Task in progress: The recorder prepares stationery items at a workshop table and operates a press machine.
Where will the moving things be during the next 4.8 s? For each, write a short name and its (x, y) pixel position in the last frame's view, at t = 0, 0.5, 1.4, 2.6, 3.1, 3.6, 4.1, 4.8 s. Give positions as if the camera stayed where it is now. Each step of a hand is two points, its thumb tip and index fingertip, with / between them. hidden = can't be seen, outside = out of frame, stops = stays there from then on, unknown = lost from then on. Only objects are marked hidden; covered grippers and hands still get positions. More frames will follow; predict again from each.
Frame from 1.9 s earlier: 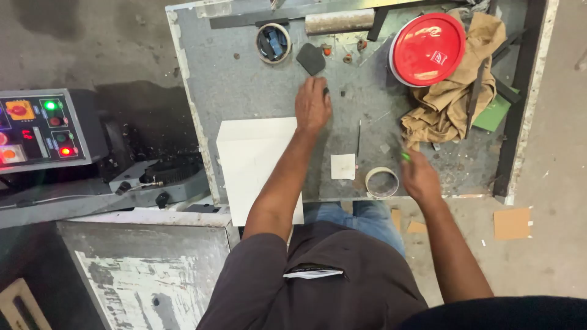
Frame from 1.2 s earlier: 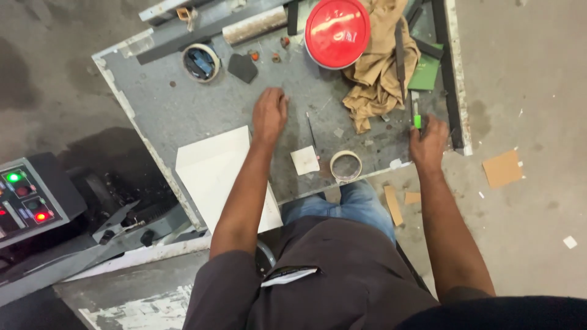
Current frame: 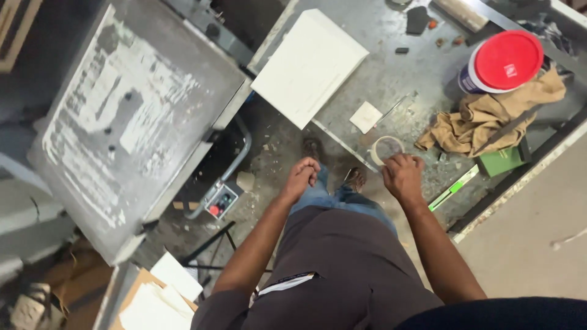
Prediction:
small black rubber piece: hidden hidden (209, 191) (191, 178) (191, 180) (191, 180) (191, 180) hidden
white printed planner sheet: (309, 69) (309, 69) (309, 69) (309, 69) (309, 69) (281, 96) (272, 87) (113, 203)
left hand: (312, 168)/(317, 170) (292, 199)/(297, 200) (199, 200)/(195, 196) (180, 187)/(175, 183) (174, 193)/(160, 190) (250, 243)/(247, 235) (272, 258)/(270, 253) (259, 257)/(257, 254)
right hand: (384, 168)/(384, 161) (389, 168)/(395, 165) (306, 183)/(308, 174) (321, 208)/(324, 198) (302, 199)/(306, 197) (293, 139)/(290, 103) (281, 109)/(282, 107) (172, 199)/(165, 200)

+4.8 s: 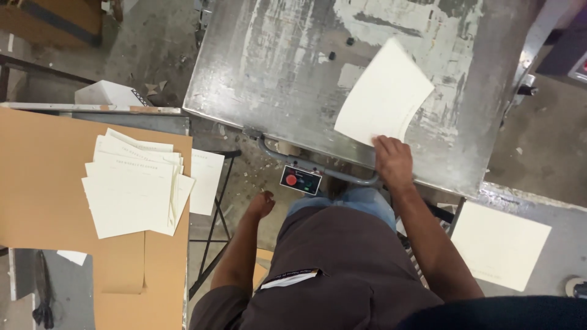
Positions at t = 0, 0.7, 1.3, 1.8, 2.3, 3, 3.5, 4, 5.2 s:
small black rubber piece: hidden hidden hidden hidden hidden hidden hidden (352, 137) (336, 183)
white printed planner sheet: (383, 94) (356, 89) (357, 87) (360, 88) (360, 93) (363, 93) (367, 90) (370, 91) (364, 98)
left hand: (274, 201)/(272, 194) (284, 193)/(281, 186) (281, 203)/(278, 197) (281, 202)/(278, 196) (282, 200)/(279, 194) (294, 196)/(292, 198) (332, 169)/(331, 168) (354, 141)/(348, 135) (342, 187)/(339, 182)
right hand: (379, 147)/(376, 139) (362, 137)/(356, 126) (359, 135)/(355, 125) (360, 135)/(357, 123) (365, 149)/(381, 120) (379, 150)/(386, 135) (389, 134)/(393, 130) (389, 138)/(394, 133) (388, 188)/(392, 191)

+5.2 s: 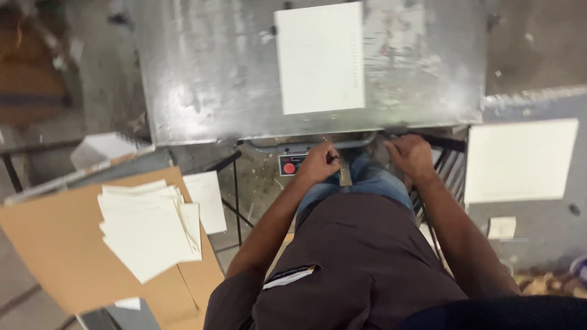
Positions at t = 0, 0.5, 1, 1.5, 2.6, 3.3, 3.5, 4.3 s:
green utility knife: hidden (493, 311) (493, 286) (446, 300) (425, 153) (423, 140) (427, 143) (428, 147)
small black rubber piece: (331, 159) (358, 157) (382, 147) (381, 131) (379, 118) (390, 114) (388, 113) (392, 117)
left hand: (338, 161)/(333, 157) (362, 165)/(366, 158) (384, 153)/(382, 147) (387, 135)/(388, 127) (375, 125)/(381, 109) (384, 121)/(394, 111) (384, 116)/(390, 111) (387, 120)/(395, 114)
right hand: (386, 145)/(391, 146) (410, 202)/(411, 206) (458, 272)/(470, 279) (432, 294)/(433, 300) (395, 172)/(399, 160) (391, 158)/(397, 148) stops

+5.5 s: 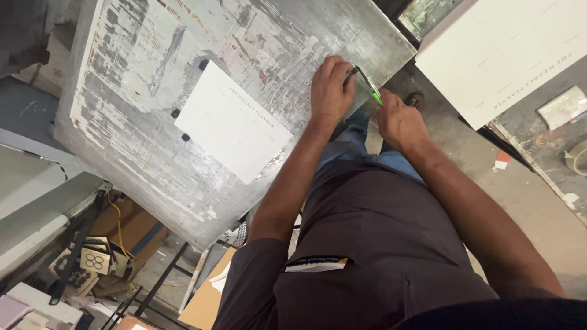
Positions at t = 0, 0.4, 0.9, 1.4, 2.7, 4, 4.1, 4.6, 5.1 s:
right hand: (380, 109)/(384, 92) (376, 109)/(382, 93) (375, 109)/(381, 94) (376, 108)/(381, 93) (380, 109)/(382, 101) (378, 105)/(382, 103) (378, 107)/(382, 105) (379, 109)/(383, 106) (389, 119)/(392, 116)

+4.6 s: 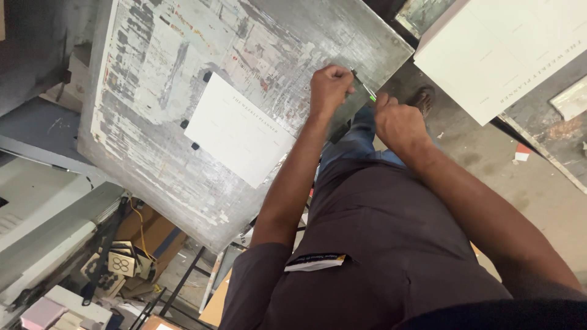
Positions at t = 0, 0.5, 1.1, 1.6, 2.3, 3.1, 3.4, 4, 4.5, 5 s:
green utility knife: (371, 94) (380, 102) (398, 111) (369, 79) (494, 169) outside outside stops
small black rubber piece: (353, 72) (356, 74) (350, 75) (313, 94) hidden hidden hidden hidden hidden hidden
roll of clear tape: outside outside outside outside outside outside (568, 109) (466, 152) (439, 152) (438, 151)
left hand: (350, 74)/(351, 76) (351, 74)/(353, 77) (344, 82)/(345, 64) (323, 94)/(322, 92) (355, 125)/(357, 123) (398, 130)/(397, 126) (404, 135)/(410, 125) (427, 143)/(425, 133) (421, 150)/(421, 148) (422, 150)/(415, 128)
right hand: (383, 109)/(387, 106) (394, 119)/(397, 115) (403, 124)/(407, 120) (365, 92)/(376, 78) (478, 174)/(485, 173) outside (516, 126)/(523, 115) (453, 156)/(457, 146) (438, 152)/(435, 127) (430, 146)/(430, 139)

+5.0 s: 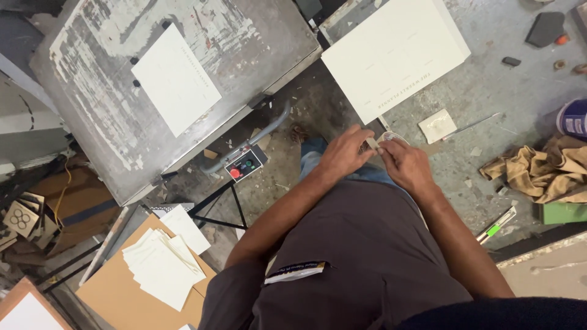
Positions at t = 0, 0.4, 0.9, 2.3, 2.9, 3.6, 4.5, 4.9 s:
white printed planner sheet: (176, 80) (176, 80) (176, 80) (176, 80) (176, 80) (176, 80) (181, 95) (183, 94)
roll of clear tape: (390, 144) (395, 145) (460, 161) (363, 209) hidden hidden hidden hidden
small strip of clear tape: hidden (375, 152) (373, 138) (250, 149) (214, 118) (198, 117) (189, 110) (191, 105)
left hand: (374, 154)/(372, 134) (378, 157)/(381, 146) (377, 137)/(379, 136) (247, 154)/(249, 143) (180, 155)/(172, 144) (192, 143)/(189, 138) (204, 157)/(207, 151) (196, 144)/(191, 136)
right hand: (381, 149)/(382, 144) (384, 154)/(385, 149) (457, 165)/(455, 161) (251, 150)/(257, 149) (220, 131)/(219, 117) (216, 133)/(195, 111) (202, 125)/(188, 107) (202, 121)/(193, 102)

